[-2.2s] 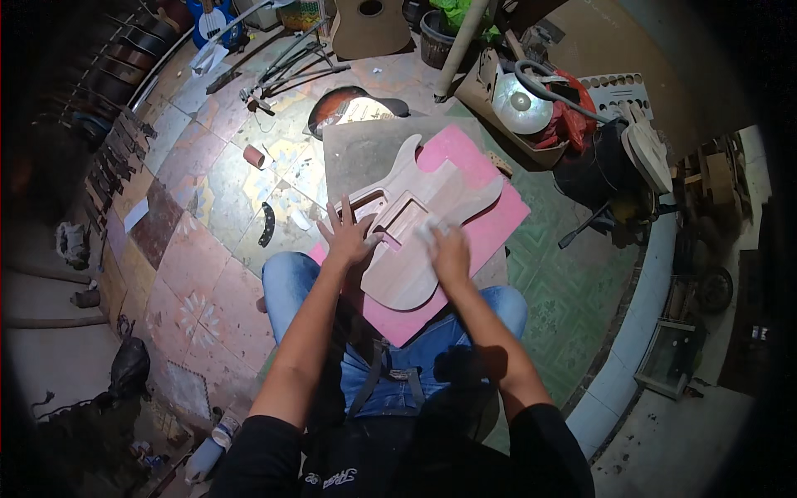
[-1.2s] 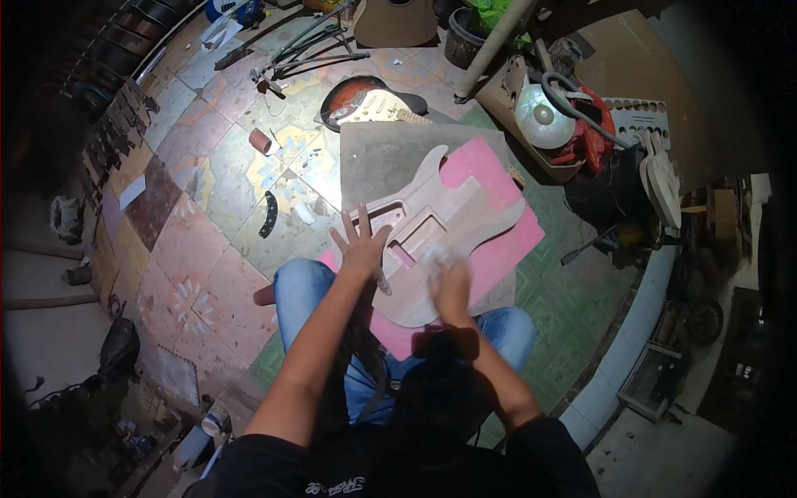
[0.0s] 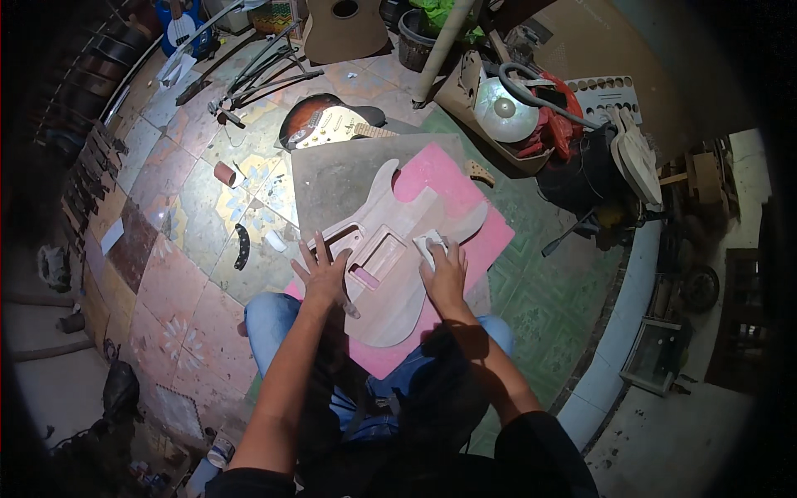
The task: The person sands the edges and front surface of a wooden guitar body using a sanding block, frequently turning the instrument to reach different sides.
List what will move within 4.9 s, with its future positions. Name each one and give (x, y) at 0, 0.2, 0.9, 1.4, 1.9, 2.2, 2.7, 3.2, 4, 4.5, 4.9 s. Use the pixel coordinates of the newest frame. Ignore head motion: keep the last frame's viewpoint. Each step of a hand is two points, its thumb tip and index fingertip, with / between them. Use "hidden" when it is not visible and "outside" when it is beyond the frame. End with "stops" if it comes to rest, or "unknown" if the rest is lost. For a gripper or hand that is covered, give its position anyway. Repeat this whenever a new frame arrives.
white sanding block with sandpaper: (430, 245) (500, 206) (424, 234) (442, 226) (427, 250) (421, 257) (421, 249) (402, 282) (407, 280) (384, 332) (380, 336)
right hand: (442, 252)/(451, 232) (478, 226)/(490, 209) (418, 258)/(422, 236) (428, 253)/(441, 230) (410, 281)/(419, 260) (409, 282)/(417, 261) (410, 275)/(418, 254) (400, 304)/(408, 287) (403, 305)/(407, 286) (388, 339)/(388, 323) (385, 337)/(386, 317)

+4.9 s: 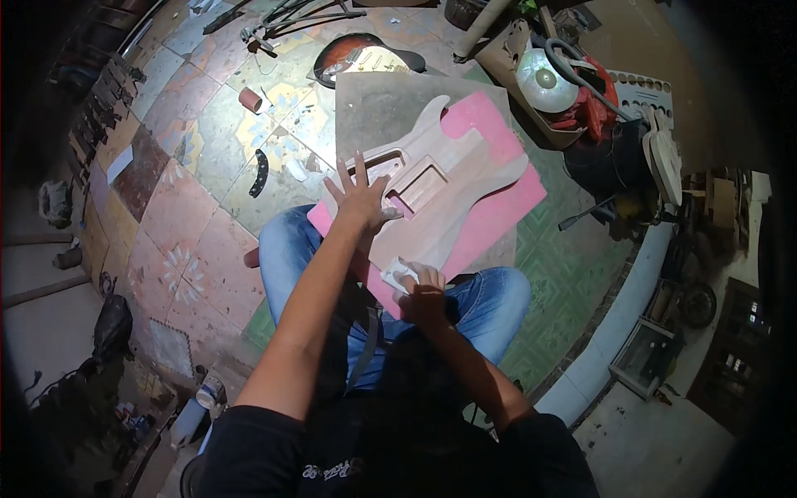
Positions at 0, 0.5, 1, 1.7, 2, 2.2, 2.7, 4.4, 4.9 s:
unfinished wooden electric guitar body: (427, 189) (433, 188) (432, 188) (424, 188) (427, 183) (428, 183) (416, 183) (436, 210) (439, 208)
white sanding block with sandpaper: (400, 274) (414, 257) (456, 192) (559, 165) (468, 261) (442, 275) (492, 235) (450, 299) (484, 233)
left hand: (400, 217)/(384, 179) (398, 201)/(387, 180) (398, 199)/(386, 178) (402, 202)/(389, 178) (384, 192)/(362, 156) (364, 192)/(339, 161) (386, 257)/(365, 225) (431, 281)/(441, 258) (421, 239)/(428, 198)
right hand: (404, 276)/(408, 254) (413, 264)/(417, 246) (446, 211)/(458, 192) (548, 167)/(563, 167) (483, 241)/(480, 237) (460, 254)/(458, 254) (505, 222)/(506, 218) (469, 276)/(435, 270) (478, 238)/(489, 224)

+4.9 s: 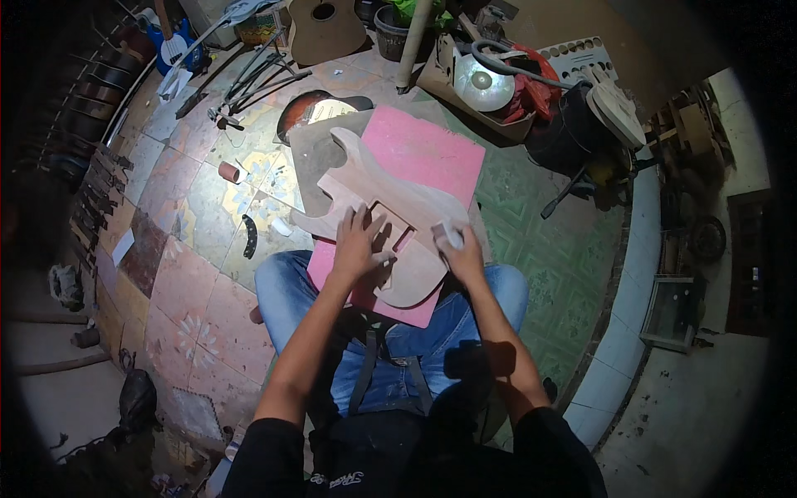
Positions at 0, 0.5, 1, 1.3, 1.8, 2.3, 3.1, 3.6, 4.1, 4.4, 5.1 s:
white sanding block with sandpaper: (447, 234) (412, 272) (455, 217) (419, 248) (441, 228) (413, 277) (406, 281) (445, 239) (459, 231) (457, 222) (449, 235)
left hand: (391, 255)/(387, 217) (386, 274)/(384, 210) (384, 273)/(388, 208) (373, 253)/(385, 208) (369, 243)/(384, 205) (368, 246)/(383, 211) stops
right hand: (443, 240)/(450, 225) (417, 278)/(418, 256) (437, 242)/(444, 220) (418, 267)/(422, 244) (427, 254)/(441, 235) (416, 281)/(425, 259) (408, 293)/(415, 269) (435, 258)/(445, 238) (437, 260)/(446, 238) (444, 254)/(450, 230) (437, 263)/(440, 239)

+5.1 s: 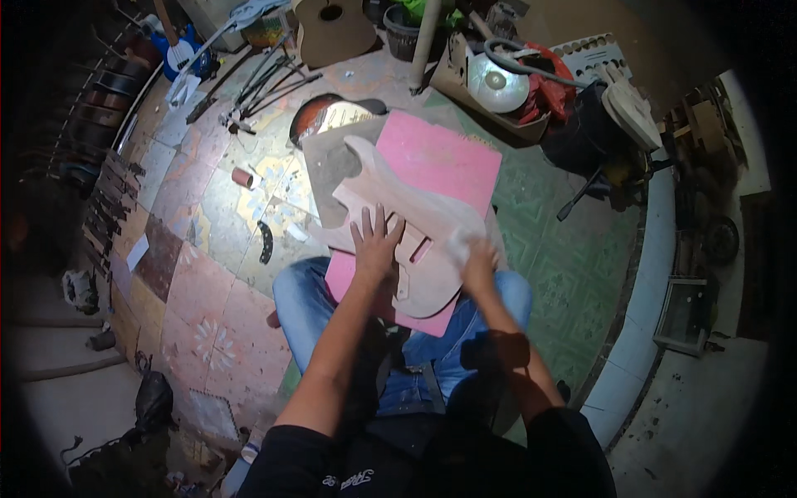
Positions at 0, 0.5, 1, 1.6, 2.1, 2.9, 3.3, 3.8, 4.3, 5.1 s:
white sanding block with sandpaper: (462, 243) (467, 240) (414, 294) (471, 232) (449, 281) (417, 309) (413, 301) (441, 258) (492, 268) (486, 258)
right hand: (451, 271)/(454, 247) (453, 267)/(462, 245) (423, 298)/(422, 275) (457, 254)/(470, 235) (441, 292)/(460, 274) (424, 312)/(427, 292) (425, 301)/(423, 283) (440, 271)/(442, 250) (493, 253)/(501, 245) (490, 246)/(494, 241)

